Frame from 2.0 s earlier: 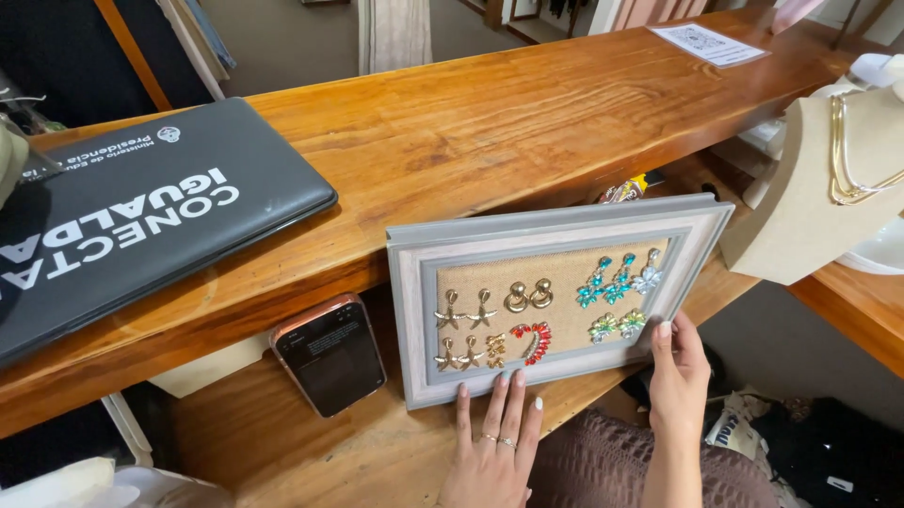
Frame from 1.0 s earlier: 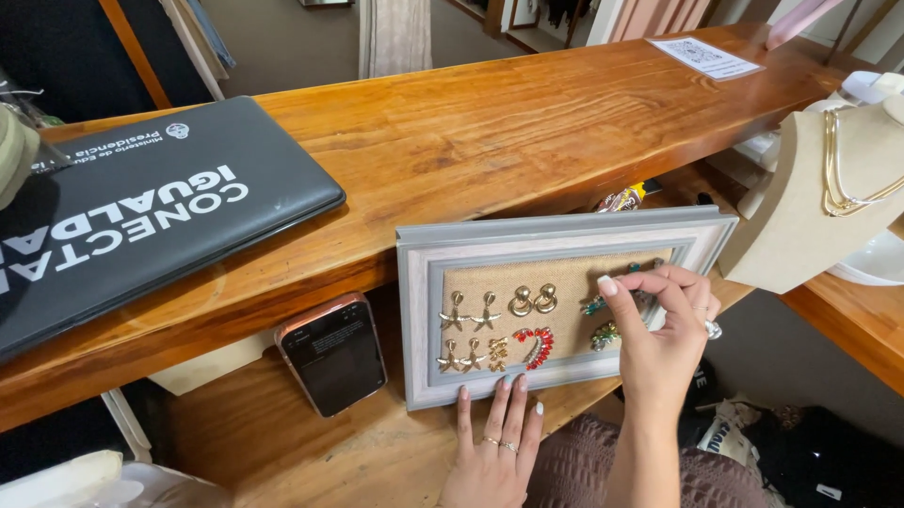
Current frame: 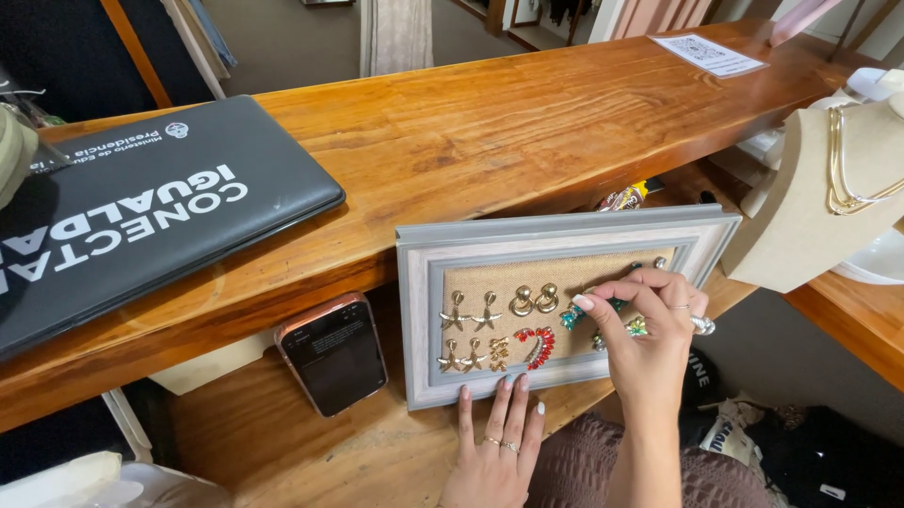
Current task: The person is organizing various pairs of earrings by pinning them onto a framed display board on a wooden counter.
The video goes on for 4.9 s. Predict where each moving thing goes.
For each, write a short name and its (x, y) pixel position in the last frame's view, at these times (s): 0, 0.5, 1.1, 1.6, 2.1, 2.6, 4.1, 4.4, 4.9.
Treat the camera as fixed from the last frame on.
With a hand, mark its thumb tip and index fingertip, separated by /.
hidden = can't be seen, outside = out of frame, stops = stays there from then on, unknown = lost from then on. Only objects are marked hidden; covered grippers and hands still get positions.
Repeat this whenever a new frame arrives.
teal crystal drop earring: (619, 301) (619, 301) (619, 301) (621, 296) (607, 306) (603, 302) (599, 305) (601, 306) (606, 307)
right hand: (584, 298)/(593, 295) (580, 287)/(592, 288) (656, 275)/(660, 275) (635, 281)/(647, 287) (615, 288)/(624, 295) (615, 285)/(622, 289) stops

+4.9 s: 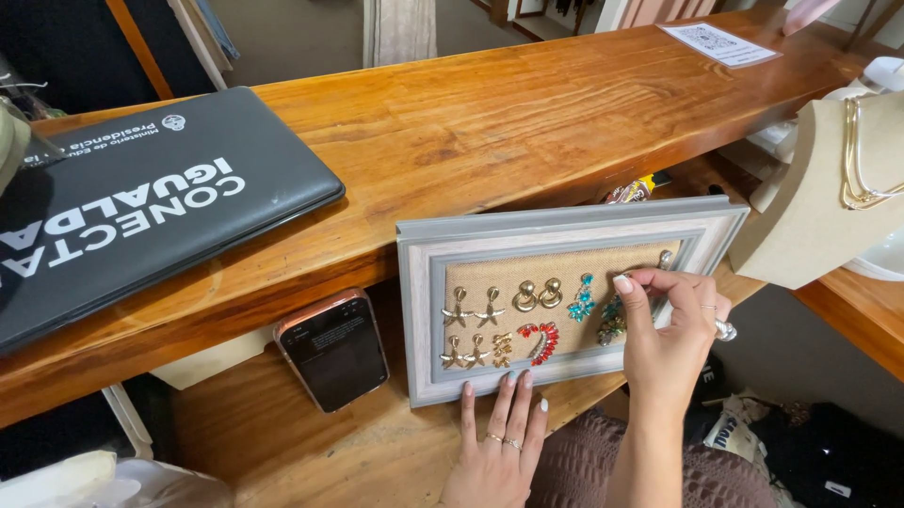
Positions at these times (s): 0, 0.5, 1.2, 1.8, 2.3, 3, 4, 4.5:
green crystal cluster earring: (609, 332) (609, 332) (610, 330) (583, 352) (575, 342) stops
green crystal cluster earring: (637, 325) (637, 325) (637, 325) (637, 325) (637, 325) (637, 325) (619, 342) (607, 339)
right hand: (621, 278)/(631, 279) (612, 274)/(653, 278) (618, 331)/(632, 318) (585, 359)/(600, 353) (581, 349)/(592, 347) (583, 340)/(606, 339) (622, 348)/(637, 338) (611, 343)/(625, 339)

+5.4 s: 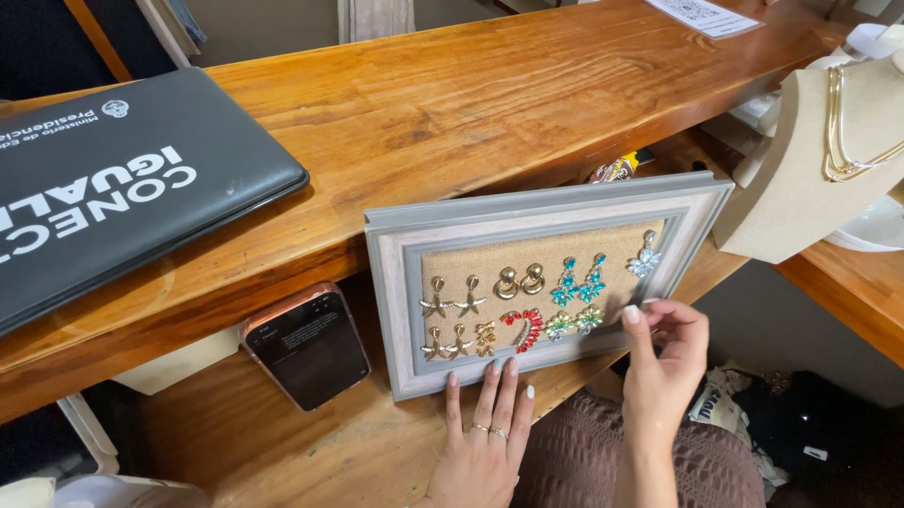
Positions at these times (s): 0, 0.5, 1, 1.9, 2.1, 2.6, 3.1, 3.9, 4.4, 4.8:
pale blue crystal drop earring: (643, 258) (635, 258) (627, 287) (615, 290) (615, 288) (621, 283) stops
left hand: (517, 436)/(532, 387) (517, 437)/(531, 388) (518, 461)/(532, 387) (519, 434)/(530, 388) (520, 440)/(531, 388) (519, 447)/(531, 387) (517, 432)/(531, 388) stops
right hand: (633, 308)/(654, 305) (638, 232)/(655, 236) (637, 267)/(649, 272) (621, 263)/(640, 268) (618, 262)/(653, 264) (666, 303)/(697, 283) (639, 259)/(677, 244) (623, 294)/(672, 251) (640, 259)/(671, 243) (620, 277)/(666, 242)

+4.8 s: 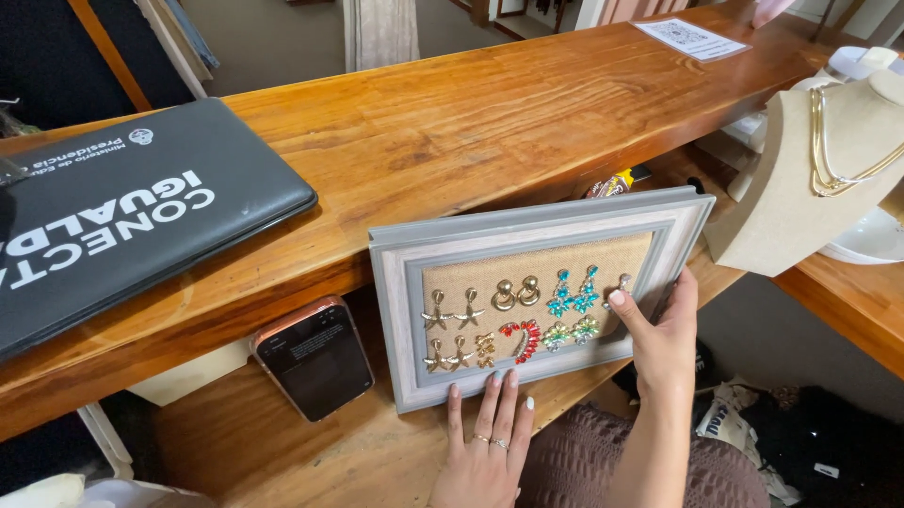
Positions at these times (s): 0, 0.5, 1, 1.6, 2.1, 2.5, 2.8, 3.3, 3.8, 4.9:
right hand: (616, 290)/(660, 256) (635, 299)/(708, 260) (516, 360)/(549, 325) (527, 361)/(531, 336) (526, 356)/(531, 334) (525, 356)/(532, 334) (531, 365)/(548, 333) (603, 331)/(608, 331) (587, 334)/(609, 329) (603, 331)/(608, 334)

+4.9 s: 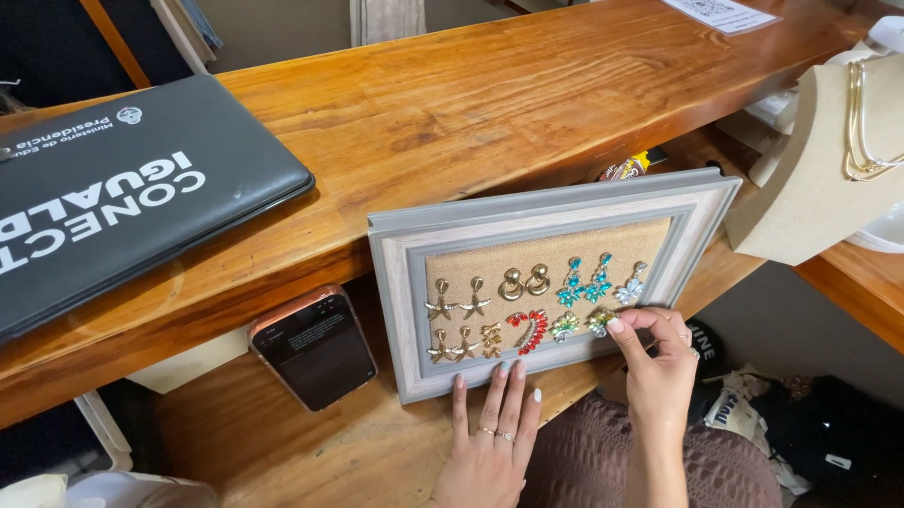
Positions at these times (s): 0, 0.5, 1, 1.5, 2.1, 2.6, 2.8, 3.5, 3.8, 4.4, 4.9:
left hand: (526, 440)/(539, 390) (525, 456)/(538, 391) (525, 446)/(535, 393) (527, 446)/(538, 392) (526, 447)/(535, 394) (525, 452)/(537, 391) stops
right hand: (612, 321)/(617, 323) (612, 315)/(637, 325) (552, 337)/(574, 337) (575, 339)/(577, 344) (555, 331)/(584, 332) (561, 334)/(586, 337) (566, 341)/(589, 336) (564, 332)/(588, 332) (565, 333)/(595, 325) (582, 330)/(599, 322) (598, 325)/(615, 326)

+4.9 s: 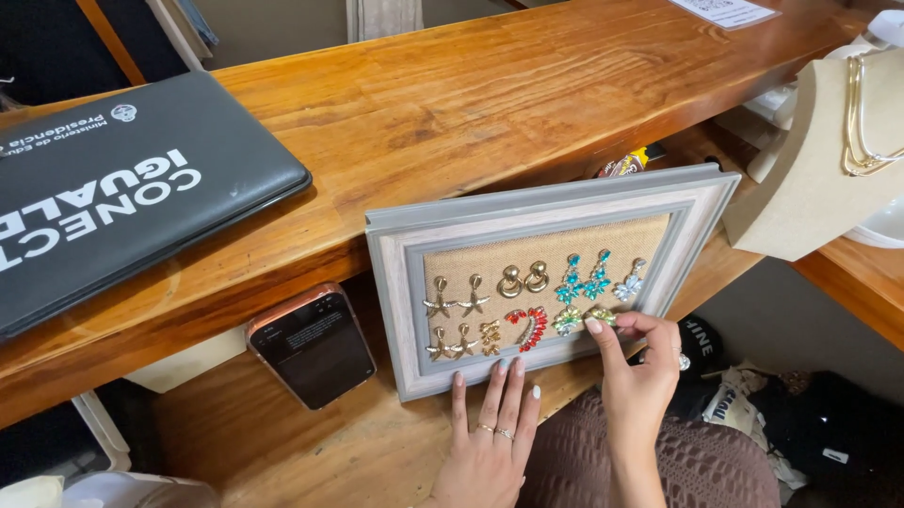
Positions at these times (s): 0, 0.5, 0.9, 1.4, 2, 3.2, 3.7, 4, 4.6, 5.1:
left hand: (526, 454)/(537, 388) (525, 440)/(538, 388) (525, 444)/(536, 387) (524, 438)/(537, 388) (525, 447)/(537, 388) (523, 434)/(536, 388) (526, 456)/(538, 388) stops
right hand: (597, 322)/(614, 323) (611, 324)/(616, 328) (609, 323)/(614, 324) (605, 318)/(611, 316) (613, 313)/(612, 317) (608, 307)/(612, 319) (634, 325)/(645, 331) (631, 324)/(635, 324) (620, 328)/(623, 321) (556, 339)/(607, 315)

